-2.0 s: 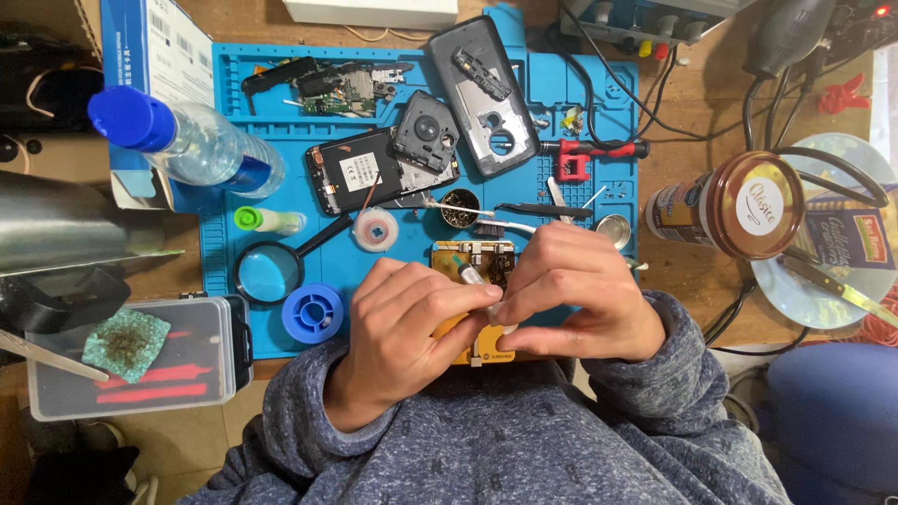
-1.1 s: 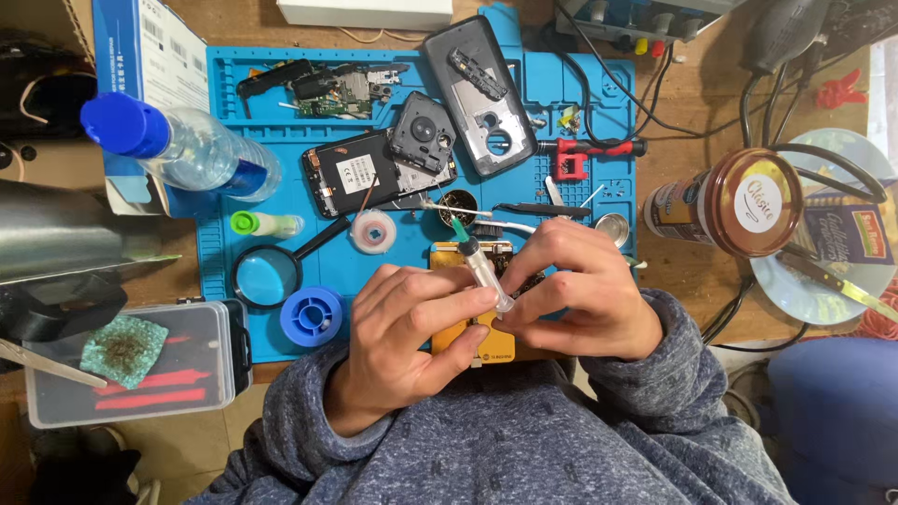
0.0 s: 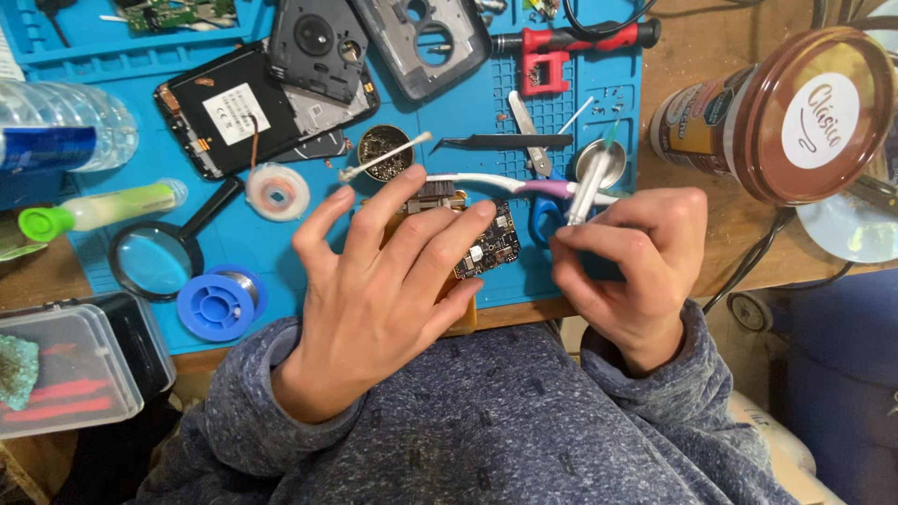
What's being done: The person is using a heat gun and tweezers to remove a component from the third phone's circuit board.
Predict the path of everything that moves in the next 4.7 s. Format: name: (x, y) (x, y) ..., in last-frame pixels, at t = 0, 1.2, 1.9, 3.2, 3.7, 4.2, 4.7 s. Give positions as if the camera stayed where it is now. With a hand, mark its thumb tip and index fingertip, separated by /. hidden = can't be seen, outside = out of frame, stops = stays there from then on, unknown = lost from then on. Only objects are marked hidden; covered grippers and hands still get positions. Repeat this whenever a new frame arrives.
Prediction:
clear syringe with teal tip: (589, 187) (557, 137) stops
black phone circuit board: (488, 243) (476, 255) (537, 293) (492, 306) stops
gold circuit board holder: (442, 260) (398, 281) (412, 274) stops
left hand: (477, 273)/(484, 214) (399, 379)/(418, 364) (443, 334)/(409, 321) (432, 355)/(407, 353) (434, 360)/(417, 337) (432, 356)/(420, 323) (432, 350)/(407, 333)
right hand: (557, 235)/(570, 236) (483, 298)/(504, 214) (532, 339)/(573, 258) (383, 118)/(305, 2) unknown

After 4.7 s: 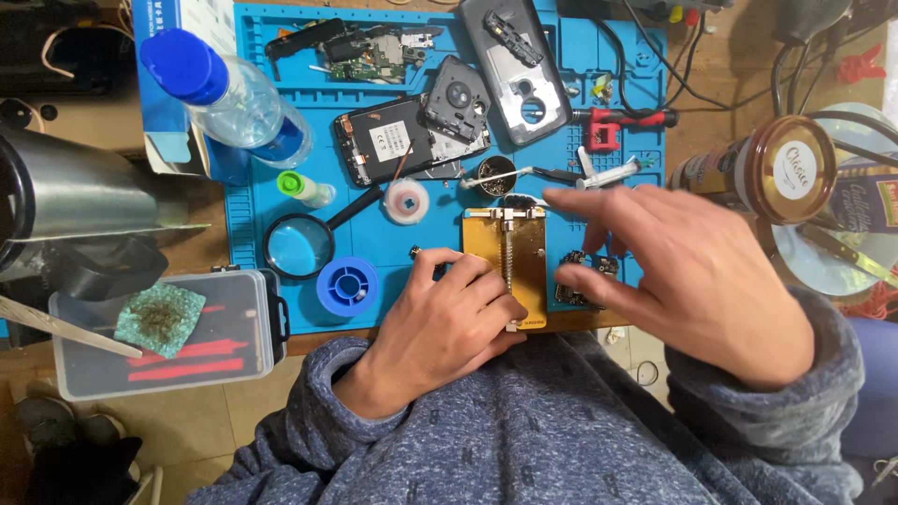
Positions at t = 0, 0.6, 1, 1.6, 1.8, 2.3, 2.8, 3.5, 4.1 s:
gold circuit board holder: (505, 269) (513, 272) (547, 269) (580, 300) (576, 298) (559, 292) (528, 270) (514, 262) (507, 263)
left hand: (519, 338)/(505, 318) (534, 349)/(528, 318) (582, 360)/(565, 320) (576, 312)/(556, 285) (553, 321)/(513, 240) (514, 304)/(562, 270) (454, 222)/(557, 181) (451, 222)/(537, 173) (433, 225)/(536, 169)
right hand: (561, 282)/(555, 204) (557, 293)/(551, 268) (537, 324)/(572, 251) (552, 324)/(611, 283) (535, 366)/(629, 287) (541, 365)/(607, 266) (563, 431)/(555, 274) (579, 412)/(515, 358) (650, 404)/(576, 340)

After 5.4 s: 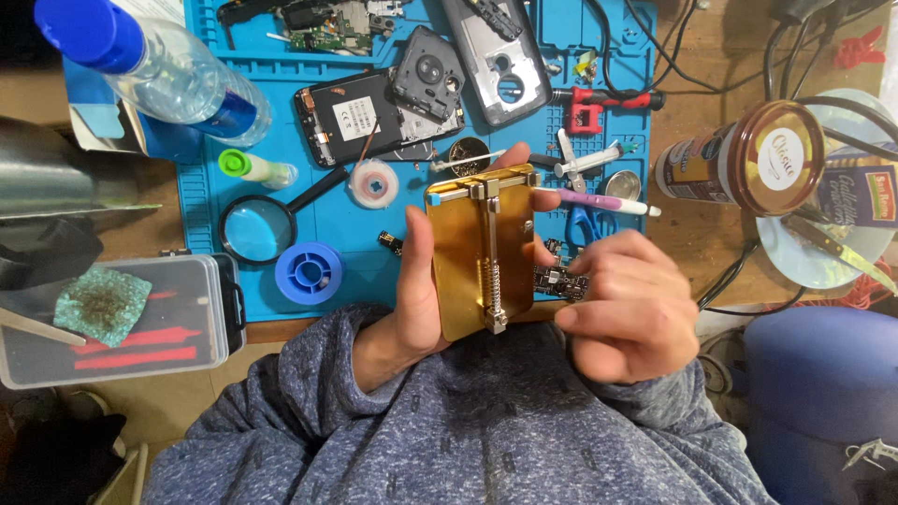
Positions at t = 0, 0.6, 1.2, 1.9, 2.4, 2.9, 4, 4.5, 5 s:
gold circuit board holder: (481, 252) (479, 249) (476, 248) (444, 255) (443, 256) (441, 259) (448, 250) stops
left hand: (410, 215)/(521, 158) (406, 209)/(518, 158) (402, 206)/(507, 155) (351, 227)/(465, 151) (358, 224)/(470, 154) (353, 225)/(469, 161) (375, 215)/(478, 154) (368, 224)/(461, 147) (401, 294)/(448, 159)
right hand: (583, 367)/(566, 319) (497, 325)/(512, 287) (506, 305)/(522, 271) outside outside outside (471, 268)/(494, 260) (475, 292)/(488, 282) (478, 272)/(501, 274)

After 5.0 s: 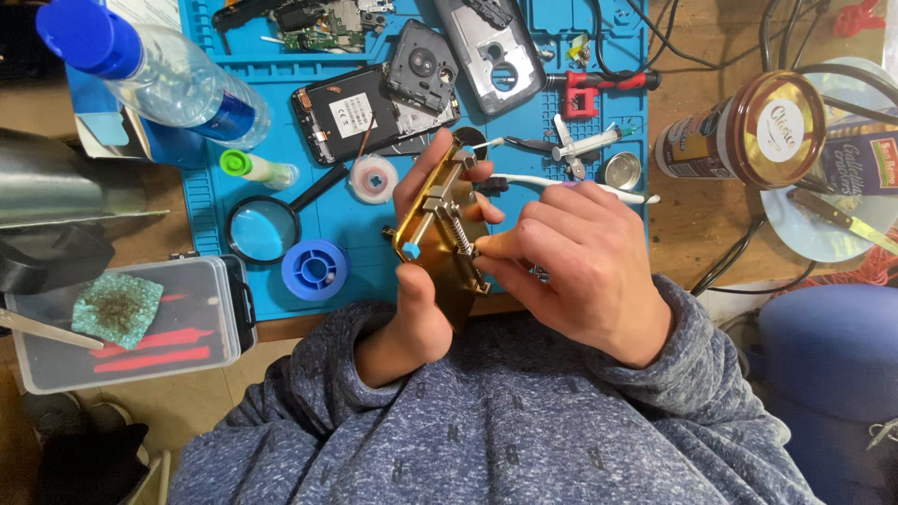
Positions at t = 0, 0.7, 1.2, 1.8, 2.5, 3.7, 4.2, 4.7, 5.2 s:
gold circuit board holder: (443, 236) (447, 229) (424, 243) (402, 300) (265, 311) (160, 325) (138, 322) (106, 329) (95, 331)
stained green sponge: (116, 309) (116, 309) (116, 309) (116, 309) (89, 314) (32, 363) stops
metal spoon: (25, 325) (25, 325) (25, 325) (25, 325) (25, 325) (25, 325) outside outside outside
left hand: (402, 280)/(443, 150) (417, 298)/(441, 165) (362, 290)/(406, 151) (295, 447)/(197, 354) (84, 334)/(61, 366) outside/(52, 341) outside/(13, 359) outside (53, 476)/(68, 404)
right hand: (478, 259)/(501, 260) (479, 261)/(505, 267) (471, 296)/(505, 208) (478, 277)/(475, 270) (342, 297)/(345, 284) (261, 332)/(238, 265) (244, 353)/(235, 312) (226, 417)/(187, 298) (231, 435)/(183, 349)

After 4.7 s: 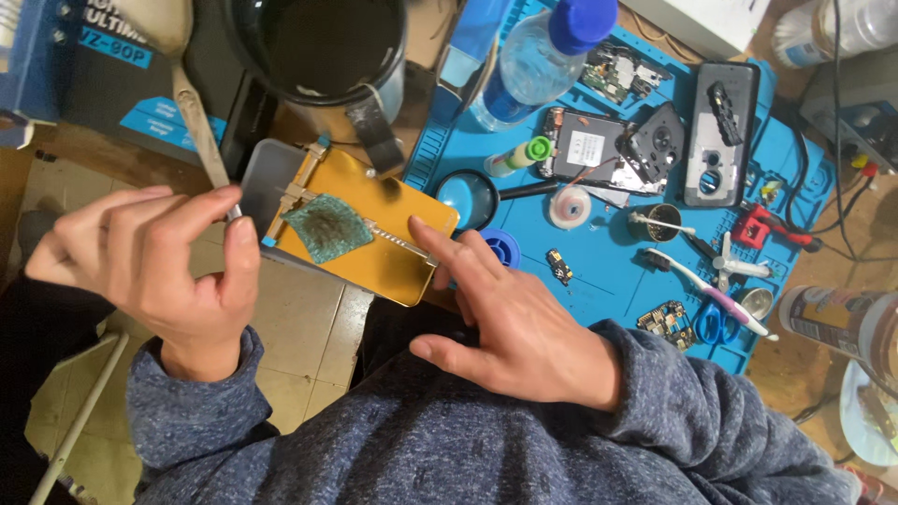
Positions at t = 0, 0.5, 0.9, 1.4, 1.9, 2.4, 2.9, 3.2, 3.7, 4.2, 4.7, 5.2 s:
black magnifying glass: (466, 201) (466, 201) (466, 201) (506, 195) (640, 220) (731, 128) (536, 198) (468, 160) (423, 161) stops
flux syringe with green cap: (518, 156) (518, 156) (518, 156) (518, 156) (518, 156) (518, 156) (518, 156) (518, 156) (518, 156) (518, 156) (576, 121) (478, 211)
left hand: (244, 227)/(230, 201) (287, 331)/(288, 270) (391, 338)/(336, 336) (541, 412)/(554, 389) (602, 409)/(556, 375) (601, 374)/(587, 359) (597, 396)/(539, 365) (589, 384)/(536, 362) (592, 382)/(544, 359) (604, 373)/(557, 356) (597, 386)/(553, 364) (536, 372)/(495, 361)
right hand: (416, 351)/(417, 231) (442, 372)/(421, 275) (548, 222)/(545, 187) (567, 216)/(593, 204) (740, 258)/(757, 238) (860, 244)/outside (610, 244)/(632, 232) (533, 232)/(549, 229) (490, 233)/(499, 221) (544, 176)/(620, 91) (531, 177)/(610, 80) (475, 285)/(517, 216)

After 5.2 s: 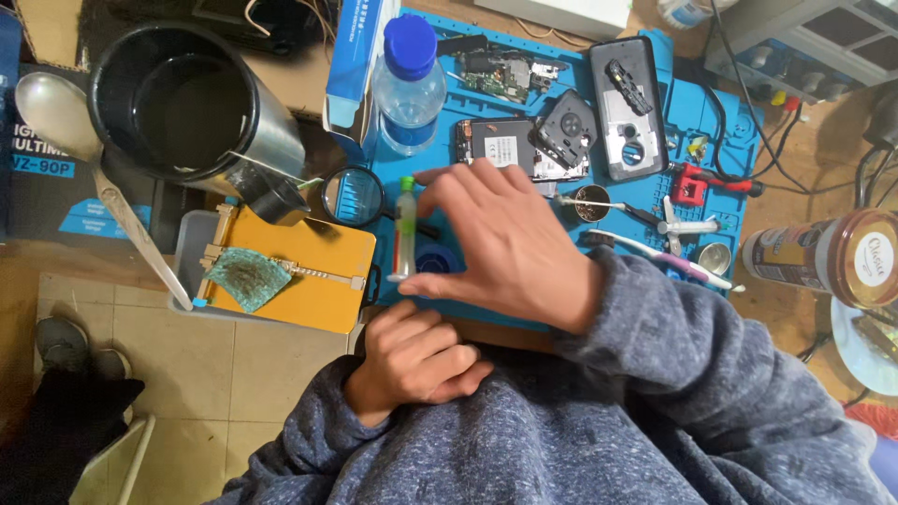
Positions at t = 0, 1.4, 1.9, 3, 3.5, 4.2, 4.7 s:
flux syringe with green cap: (404, 229) (391, 203) stops
left hand: (492, 367)/(457, 365) (493, 313)/(484, 295) (608, 374)/(542, 354) (628, 354)/(577, 348) (620, 357)/(582, 350) (607, 352)/(586, 342) (605, 349)/(586, 337)
right hand: (402, 298)/(435, 226) (622, 309)/(641, 309) (663, 307)/(662, 313) (652, 179)/(665, 172) (549, 189)/(574, 133) (565, 178)/(594, 108) (569, 164)/(602, 113)

